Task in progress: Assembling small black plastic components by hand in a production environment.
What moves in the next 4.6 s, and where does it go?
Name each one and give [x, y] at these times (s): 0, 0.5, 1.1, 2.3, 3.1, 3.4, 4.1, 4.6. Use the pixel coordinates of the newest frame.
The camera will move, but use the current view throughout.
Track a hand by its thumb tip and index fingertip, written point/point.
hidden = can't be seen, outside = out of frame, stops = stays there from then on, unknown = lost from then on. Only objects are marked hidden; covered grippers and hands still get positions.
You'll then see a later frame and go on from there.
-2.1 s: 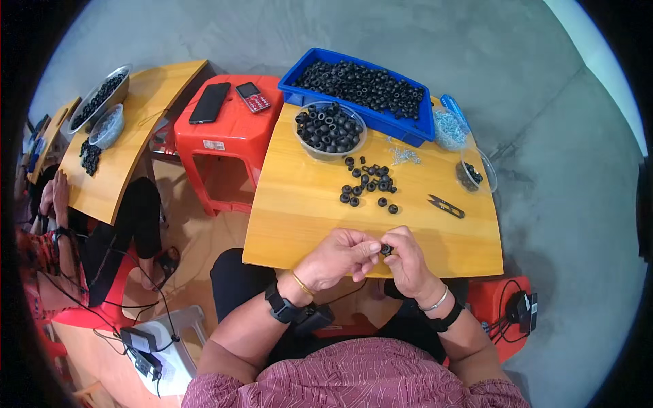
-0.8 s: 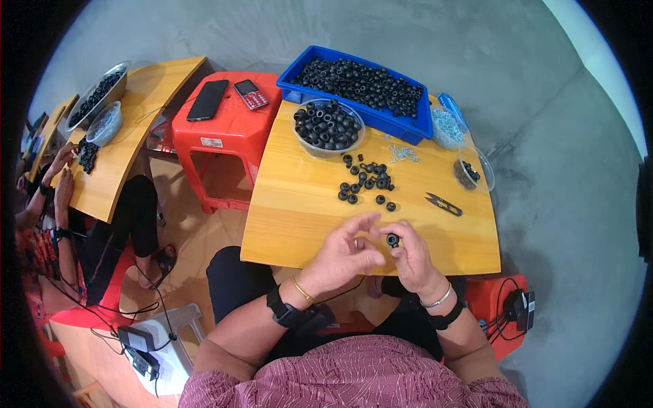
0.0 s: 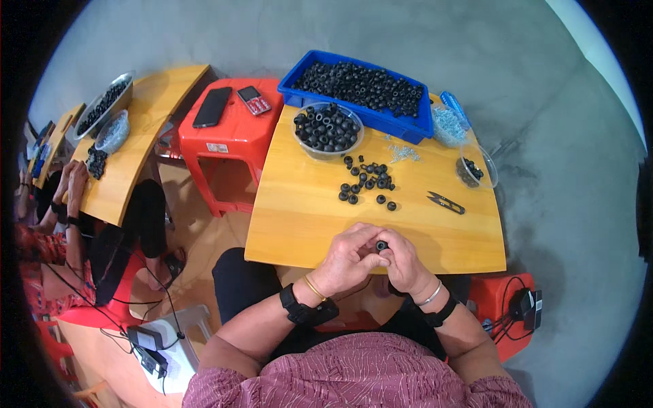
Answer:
round black plastic shell: [382, 246] [391, 251] [390, 250] [371, 239] [364, 240] [363, 239] [365, 226] [380, 245]
left hand: [388, 260]/[386, 231] [382, 248]/[388, 246] [381, 251]/[385, 251] [369, 245]/[371, 237] [360, 245]/[365, 240] [358, 245]/[364, 240] [363, 230]/[367, 223] [372, 244]/[375, 247]
right hand: [381, 250]/[378, 240] [396, 256]/[382, 241] [400, 255]/[400, 248] [380, 230]/[383, 234] [370, 220]/[374, 228] [366, 222]/[371, 227] [380, 233]/[381, 229] [391, 249]/[394, 244]

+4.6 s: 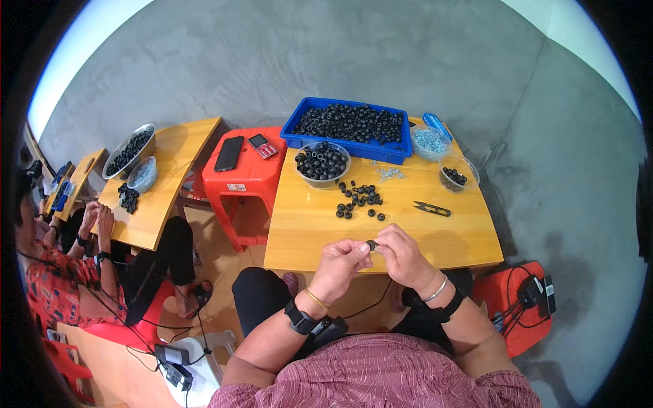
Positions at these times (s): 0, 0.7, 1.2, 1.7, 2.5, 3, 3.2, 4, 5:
round black plastic shell: [371, 213] [371, 213] [371, 213] [371, 213] [372, 220] [365, 234] [363, 234] [364, 239] [365, 240]
left hand: [364, 246]/[367, 248] [371, 244]/[377, 245] [367, 247]/[376, 246] [368, 245]/[377, 244] [362, 235]/[372, 233] [360, 236]/[369, 232] [358, 234]/[371, 233] [359, 239]/[366, 236] [360, 244]/[366, 239]
right hand: [380, 247]/[381, 242] [461, 168]/[465, 157] [388, 196]/[387, 193] [391, 208]/[391, 202] [379, 227]/[376, 216] [373, 240]/[370, 228] [376, 237]/[374, 224] [390, 229]/[387, 222] [413, 182]/[415, 180]

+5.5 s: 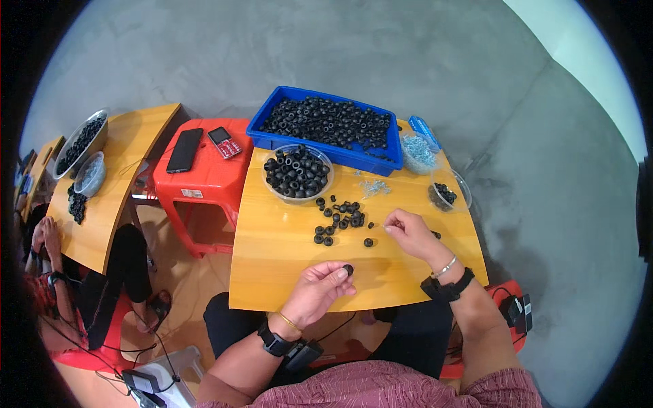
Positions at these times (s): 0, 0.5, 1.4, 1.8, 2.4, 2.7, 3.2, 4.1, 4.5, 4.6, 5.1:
small black plastic plunger: [370, 225] [370, 225] [370, 225] [370, 225] [370, 225] [373, 225] [370, 256] [362, 271] stops
small metal spring: [386, 226] [374, 262] [359, 269] [355, 268] hidden hidden hidden hidden hidden hidden hidden
right hand: [389, 229]/[391, 226] [376, 266]/[376, 259] [371, 268]/[370, 265] [372, 266]/[369, 261] [389, 244]/[388, 237] [380, 228]/[379, 221] [375, 257]/[370, 251] [367, 269]/[369, 268] stops

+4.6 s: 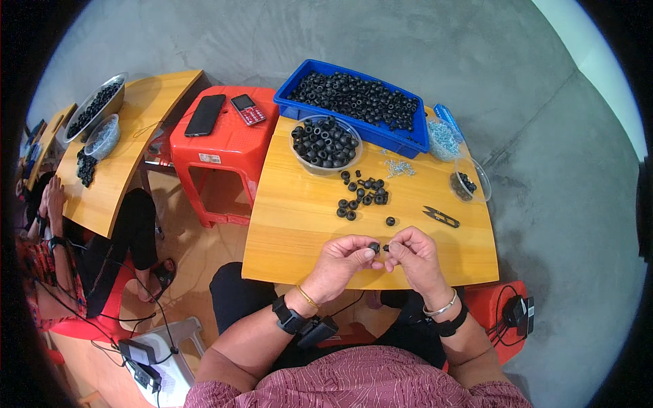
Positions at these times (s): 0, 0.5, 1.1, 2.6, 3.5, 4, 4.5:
round black plastic shell: [373, 248] [375, 248] [376, 252] [376, 253] [377, 261] [380, 263] [377, 258]
small black plastic plunger: [386, 248] [382, 249] [382, 252] hidden [382, 267] hidden hidden
left hand: [370, 252]/[378, 245] [373, 252]/[381, 245] [373, 254]/[381, 250] [375, 254]/[380, 253] [373, 257]/[378, 261] stops
right hand: [392, 245]/[393, 246] [388, 247]/[391, 249] [388, 249]/[390, 252] [383, 251]/[386, 255] [386, 267]/[388, 260] [384, 270]/[374, 252] [383, 267]/[377, 248]

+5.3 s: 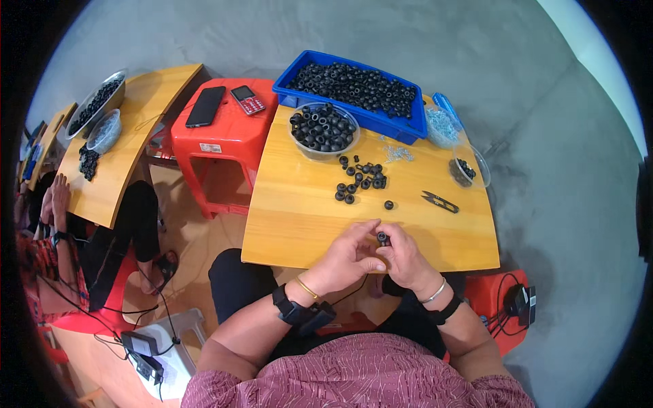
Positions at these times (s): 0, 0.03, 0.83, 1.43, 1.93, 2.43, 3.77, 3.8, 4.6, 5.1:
left hand: [380, 261]/[384, 228] [380, 261]/[383, 226] [374, 242]/[382, 227] [369, 233]/[377, 229] [366, 234]/[373, 233] [366, 234]/[375, 232] [369, 240]/[376, 229] [369, 240]/[376, 227] [371, 244]/[368, 211] [365, 231]/[369, 219]
right hand: [379, 249]/[379, 230] [379, 249]/[378, 231] [382, 248]/[374, 230] [382, 247]/[374, 225] [379, 245]/[385, 240] [380, 243]/[386, 238] [373, 249]/[384, 243] [372, 250]/[383, 244] [374, 253]/[370, 237] [374, 247]/[369, 230]

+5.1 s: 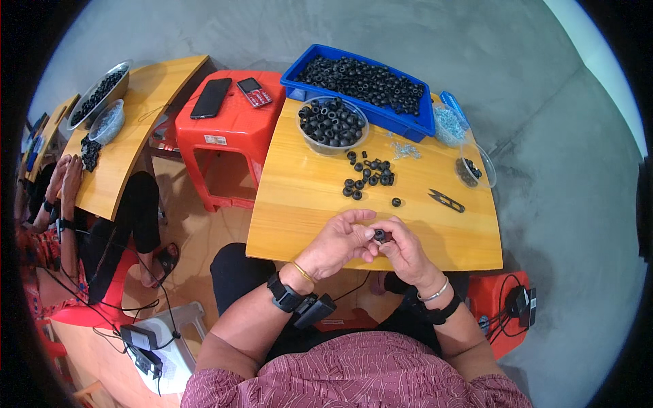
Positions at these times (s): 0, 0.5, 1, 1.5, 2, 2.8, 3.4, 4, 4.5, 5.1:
round black plastic shell: [380, 236] [380, 239] [379, 240] [379, 241] [380, 241] [377, 242] [374, 245] [378, 249] [376, 242] [376, 244]
left hand: [372, 228]/[376, 216] [375, 231]/[375, 245] [375, 235]/[375, 246] [378, 256]/[384, 225] [381, 253]/[386, 229] [376, 241]/[377, 245] [374, 249]/[374, 246] stops
right hand: [380, 244]/[375, 227] [378, 249]/[376, 231] [375, 248]/[373, 233] [378, 249]/[379, 232] [377, 249]/[377, 233] [378, 249]/[382, 235] [380, 251]/[390, 255] [387, 257]/[389, 254] [380, 245]/[382, 245] [382, 247]/[381, 246]

